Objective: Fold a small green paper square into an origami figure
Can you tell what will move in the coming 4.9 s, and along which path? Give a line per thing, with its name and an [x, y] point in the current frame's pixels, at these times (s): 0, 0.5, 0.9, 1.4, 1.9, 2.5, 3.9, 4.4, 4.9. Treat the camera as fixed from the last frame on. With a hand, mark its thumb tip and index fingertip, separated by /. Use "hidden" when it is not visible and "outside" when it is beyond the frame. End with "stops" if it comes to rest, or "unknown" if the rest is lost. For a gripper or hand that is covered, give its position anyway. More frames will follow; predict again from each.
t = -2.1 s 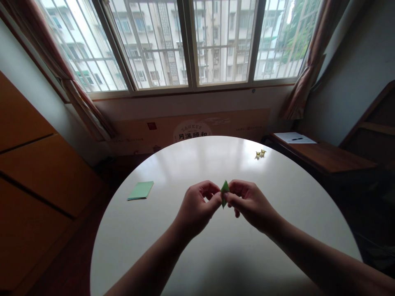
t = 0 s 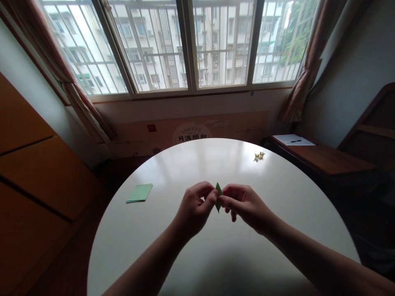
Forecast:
folded green origami paper: [218, 197] [222, 190] [218, 190] [218, 191] [218, 191] [218, 191] [218, 188] stops
left hand: [218, 191]/[216, 204] [224, 195]/[222, 200] [220, 193]/[213, 200] [221, 195]/[214, 201] [220, 194]/[214, 201] [222, 194]/[217, 200] [224, 194]/[221, 194] [224, 198]/[223, 196] [222, 195]/[226, 194]
right hand: [218, 201]/[219, 204] [221, 196]/[222, 199] [226, 189]/[220, 191] [223, 195]/[219, 188] [223, 194]/[221, 188] [221, 194]/[220, 193] [221, 197]/[220, 188] stops

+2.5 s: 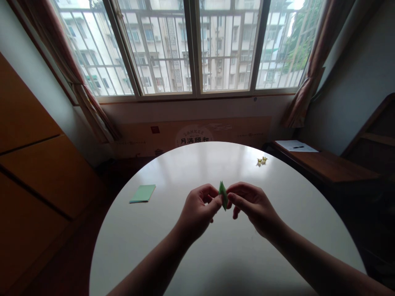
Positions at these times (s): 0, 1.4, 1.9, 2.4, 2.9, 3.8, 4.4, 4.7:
left hand: [227, 197]/[222, 204] [230, 197]/[226, 197] [230, 202]/[228, 199] [228, 199]/[231, 198] [229, 197]/[234, 204] [225, 195]/[227, 210] [224, 194]/[226, 210] [225, 198]/[225, 203]

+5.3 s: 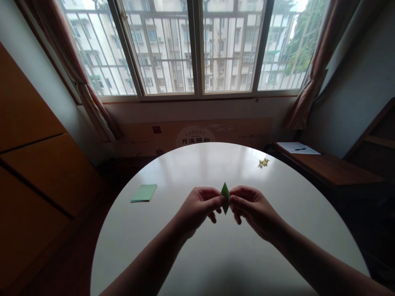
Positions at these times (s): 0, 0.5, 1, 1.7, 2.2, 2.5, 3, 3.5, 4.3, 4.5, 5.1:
folded green origami paper: [225, 197] [226, 195] [228, 196] [228, 197] [229, 201] [229, 201] [228, 200] [230, 201] [233, 202] [230, 200] [225, 194]
left hand: [230, 199]/[229, 205] [231, 201]/[229, 205] [231, 201]/[234, 204] [226, 199]/[229, 209] [229, 202]/[230, 213] [229, 202]/[230, 214] [228, 204]/[229, 213] [231, 203]/[231, 215] [231, 205]/[235, 213] [231, 204]/[234, 210] [227, 195]/[229, 202]
right hand: [229, 198]/[227, 199] [229, 201]/[225, 196] [230, 204]/[230, 201] [230, 200]/[229, 201] [230, 201]/[232, 207] [230, 201]/[232, 207] [230, 203]/[230, 205] [230, 205]/[234, 208] [231, 202]/[239, 205] [230, 202]/[236, 204] [229, 197]/[227, 200]

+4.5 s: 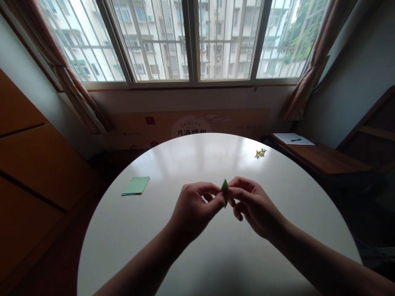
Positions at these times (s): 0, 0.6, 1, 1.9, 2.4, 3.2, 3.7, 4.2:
folded green origami paper: [225, 192] [219, 184] [223, 187] [218, 190] [219, 189] [220, 191] [220, 189] [217, 187]
left hand: [226, 195]/[229, 202] [222, 186]/[224, 194] [223, 190]/[225, 189] [220, 187]/[221, 194] [221, 183]/[219, 194] [223, 191]/[223, 194] [224, 190]/[222, 194] [223, 188]/[219, 190]
right hand: [225, 194]/[231, 196] [223, 188]/[222, 191] [222, 191]/[223, 194] [220, 199]/[217, 197] [220, 192]/[221, 200] [221, 193]/[222, 197] [224, 195]/[222, 196] [227, 196]/[220, 193]

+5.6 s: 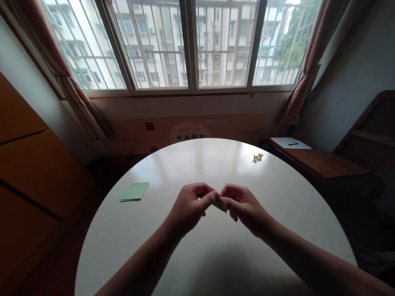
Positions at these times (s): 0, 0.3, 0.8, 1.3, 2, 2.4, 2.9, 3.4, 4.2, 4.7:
folded green origami paper: [219, 203] [219, 191] [219, 195] [221, 193] [216, 186] [218, 187] [219, 187] [218, 185] [215, 190] [214, 190]
left hand: [219, 194]/[219, 200] [219, 190]/[219, 194] [218, 194]/[219, 199] [220, 197]/[219, 206] [215, 191]/[214, 198] [213, 191]/[216, 192] [214, 191]/[220, 191] [218, 191]/[220, 194] [218, 193]/[220, 195] [221, 192]/[218, 192]
right hand: [217, 199]/[222, 205] [220, 192]/[226, 199] [217, 195]/[219, 200] [216, 192]/[220, 200] [215, 193]/[216, 194] [217, 190]/[218, 194] [218, 187]/[217, 194] [214, 192]/[221, 192] [224, 184]/[218, 185] [219, 191]/[214, 193]

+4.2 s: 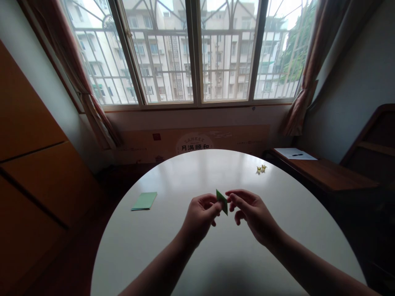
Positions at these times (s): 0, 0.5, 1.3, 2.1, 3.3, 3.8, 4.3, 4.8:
right hand: [230, 196]/[224, 196] [226, 202]/[221, 204] [225, 205]/[226, 205] [226, 207]/[224, 203] [227, 203]/[224, 206] [225, 208]/[222, 209] [223, 209]/[221, 210] [225, 207]/[224, 214]

